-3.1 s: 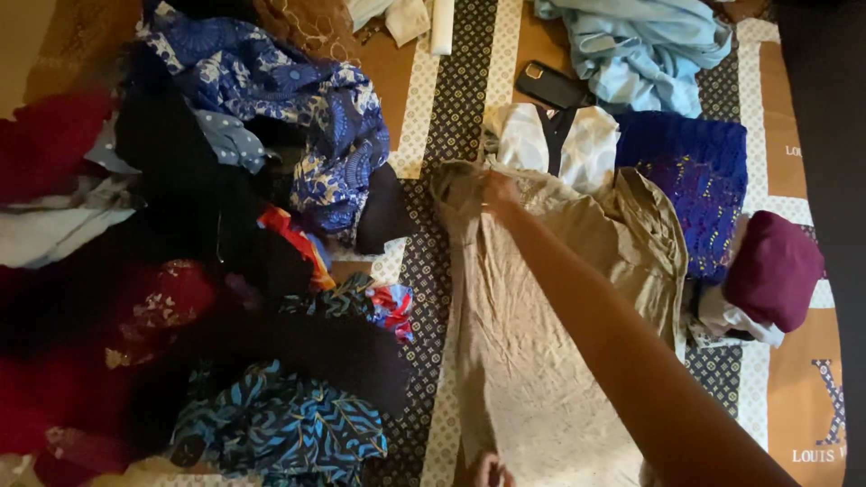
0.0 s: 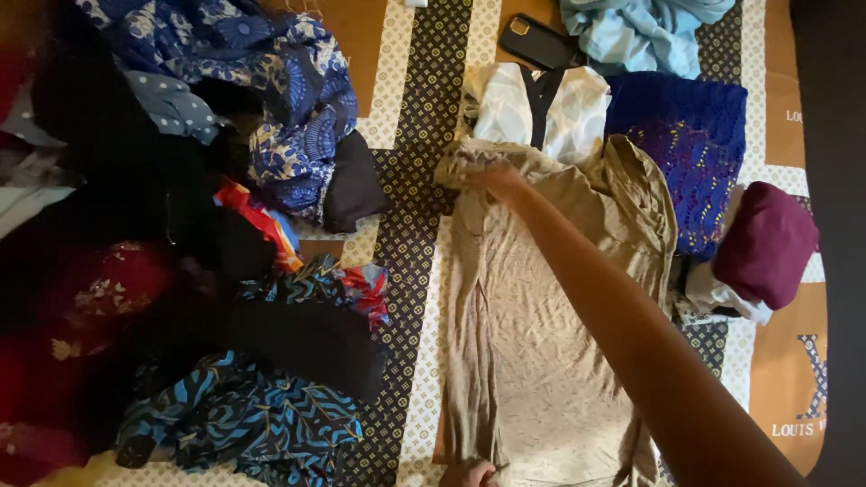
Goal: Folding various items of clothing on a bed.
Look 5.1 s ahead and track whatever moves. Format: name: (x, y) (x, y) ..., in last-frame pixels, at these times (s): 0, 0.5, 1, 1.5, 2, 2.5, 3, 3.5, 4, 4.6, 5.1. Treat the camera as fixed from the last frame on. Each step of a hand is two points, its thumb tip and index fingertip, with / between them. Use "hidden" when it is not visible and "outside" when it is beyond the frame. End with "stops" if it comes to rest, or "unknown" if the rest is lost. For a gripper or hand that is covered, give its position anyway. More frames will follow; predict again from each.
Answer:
beige long-sleeved top: (558, 318) (560, 318) (557, 317) (562, 316) (568, 317) (547, 335) (539, 330) (570, 350) (574, 325) (554, 318) (524, 333)
right hand: (464, 181)/(477, 171) (480, 139)/(487, 150) (519, 145)/(521, 149) (463, 158)/(467, 151) (504, 241)/(518, 209) (486, 472)/(499, 464) outside outside outside outside outside

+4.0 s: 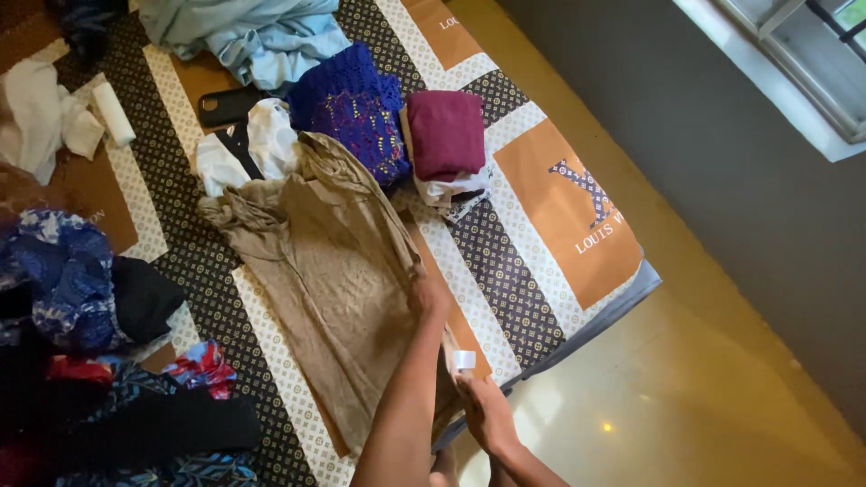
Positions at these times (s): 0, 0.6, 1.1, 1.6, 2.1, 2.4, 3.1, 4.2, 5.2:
beige long-sleeved top: (349, 284) (334, 290) (331, 313) (344, 317) (331, 302) (324, 296) (319, 293) (326, 303) (353, 326)
left hand: (433, 276)/(421, 268) (395, 257)/(396, 266) (355, 305)/(353, 307) (317, 229)/(315, 234) (310, 203)/(309, 211) (274, 194)/(282, 194) (265, 190)/(260, 175) (325, 335)/(304, 312) (393, 469)/(369, 472)
right hand: (468, 397)/(457, 377) (470, 404)/(467, 380) (421, 441)/(418, 403) (411, 396)/(406, 381) (366, 317)/(362, 306) (355, 296)/(350, 286) (351, 306)/(349, 285) (337, 298)/(330, 265) (457, 416)/(477, 400)

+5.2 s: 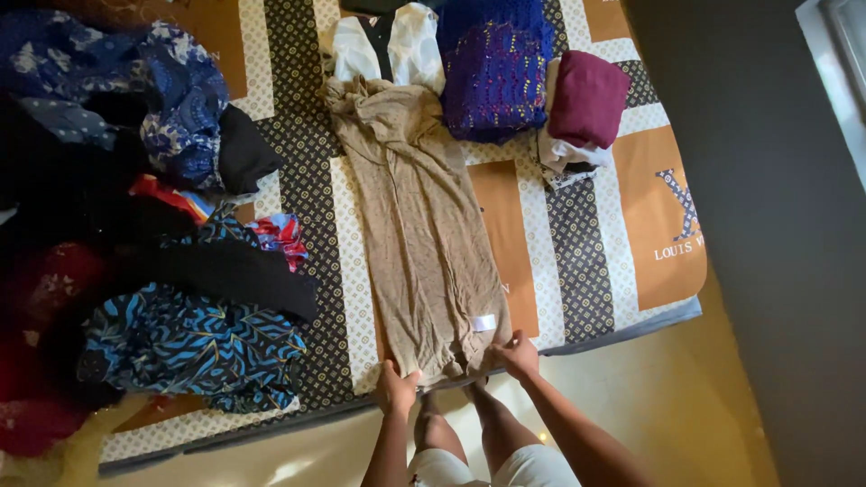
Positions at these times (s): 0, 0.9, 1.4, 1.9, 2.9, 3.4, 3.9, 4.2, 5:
beige long-sleeved top: (422, 233) (424, 244) (417, 218) (412, 210) (412, 233) (407, 226) (414, 223) stops
left hand: (419, 369)/(394, 365) (414, 383)/(397, 371) (388, 308)/(388, 312) (360, 277)/(362, 272) (377, 337)/(369, 337) (371, 279)/(371, 269) (367, 267)/(367, 266) (377, 278)/(364, 269) (379, 324)/(365, 329)
right hand: (493, 345)/(513, 338) (506, 351)/(504, 355) (490, 285)/(496, 273) (491, 253)/(496, 243) (485, 325)/(492, 325) (459, 272)/(456, 257) (458, 259)/(456, 248) (437, 284)/(433, 269) (489, 300)/(497, 292)

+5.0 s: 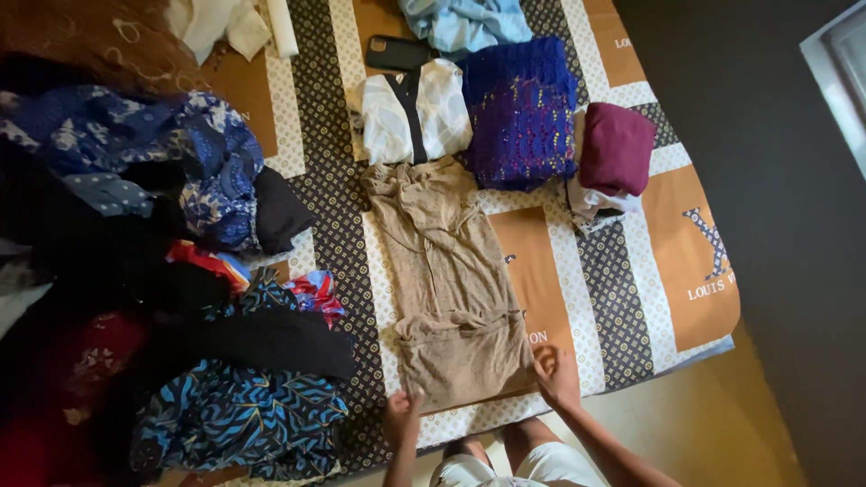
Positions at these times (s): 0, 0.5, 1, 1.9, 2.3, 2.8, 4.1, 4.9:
beige long-sleeved top: (449, 287) (451, 307) (448, 306) (440, 275) (445, 274) (444, 277) (463, 352) (458, 299)
left hand: (419, 388)/(403, 393) (416, 417)/(412, 422) (405, 405)/(396, 389) (415, 332)/(397, 336) (400, 332)/(401, 338) (394, 333)/(389, 338) (419, 422)/(411, 415) (405, 294)/(394, 304)
right hand: (532, 360)/(539, 350) (532, 385)/(530, 389) (534, 363)/(534, 374) (498, 308)/(511, 306) (513, 319)/(522, 318) (518, 322)/(523, 324) (525, 396)/(523, 393) (521, 268)/(509, 267)

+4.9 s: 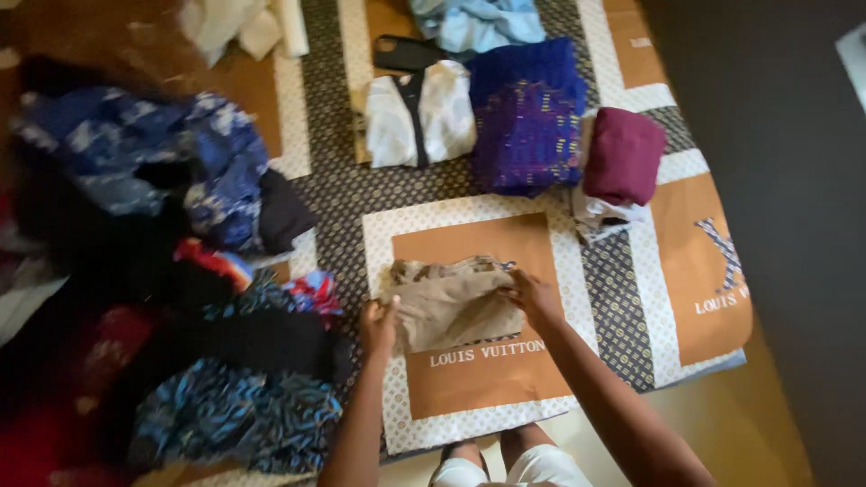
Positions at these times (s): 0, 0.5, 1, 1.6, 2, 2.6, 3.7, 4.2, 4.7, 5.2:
beige long-sleeved top: (453, 304) (451, 278) (443, 279) (463, 290) (470, 295) (481, 223) (465, 315) (466, 302) (463, 273) (461, 264)
left hand: (398, 299)/(388, 308) (401, 258)/(385, 242) (431, 282)/(401, 247) (460, 272)/(444, 231) (462, 288)/(439, 268) (456, 254)/(435, 230) (457, 359)/(466, 346) (441, 339)/(440, 336) (419, 250)/(419, 265) (457, 274)/(446, 244)
right hand: (519, 274)/(508, 272) (455, 288)/(459, 252) (459, 276)/(484, 244) (475, 323)/(481, 340) (479, 305)/(467, 306) (508, 253)/(521, 215) (507, 358)/(504, 353) (503, 332)/(500, 305) (497, 260)/(505, 276) (459, 270)/(468, 234)

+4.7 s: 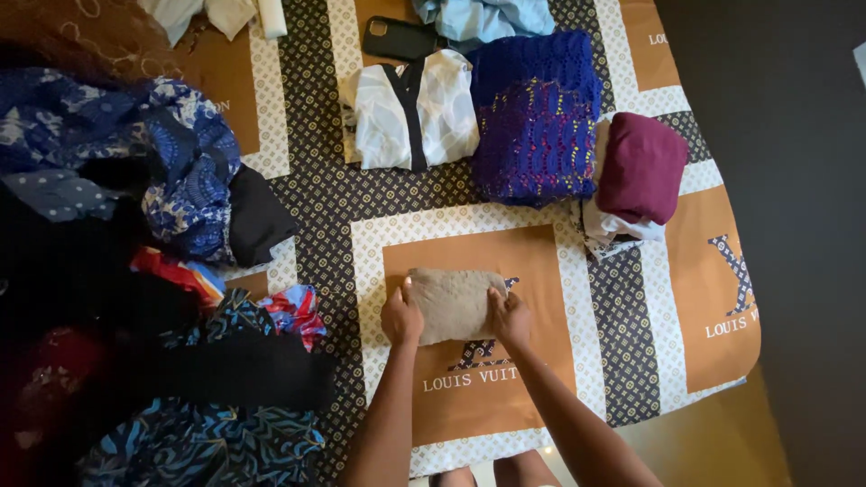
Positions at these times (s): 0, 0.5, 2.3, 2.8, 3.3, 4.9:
beige long-sleeved top: (455, 304) (455, 300) (551, 355) (645, 153) (611, 164) (634, 154)
left hand: (407, 281)/(407, 295) (450, 314)/(438, 281) (522, 368)/(518, 348) unknown
right hand: (491, 291)/(499, 307) (452, 307)/(461, 266) (622, 371)/(595, 363) (724, 138)/(687, 143) (658, 150)/(674, 136) unknown

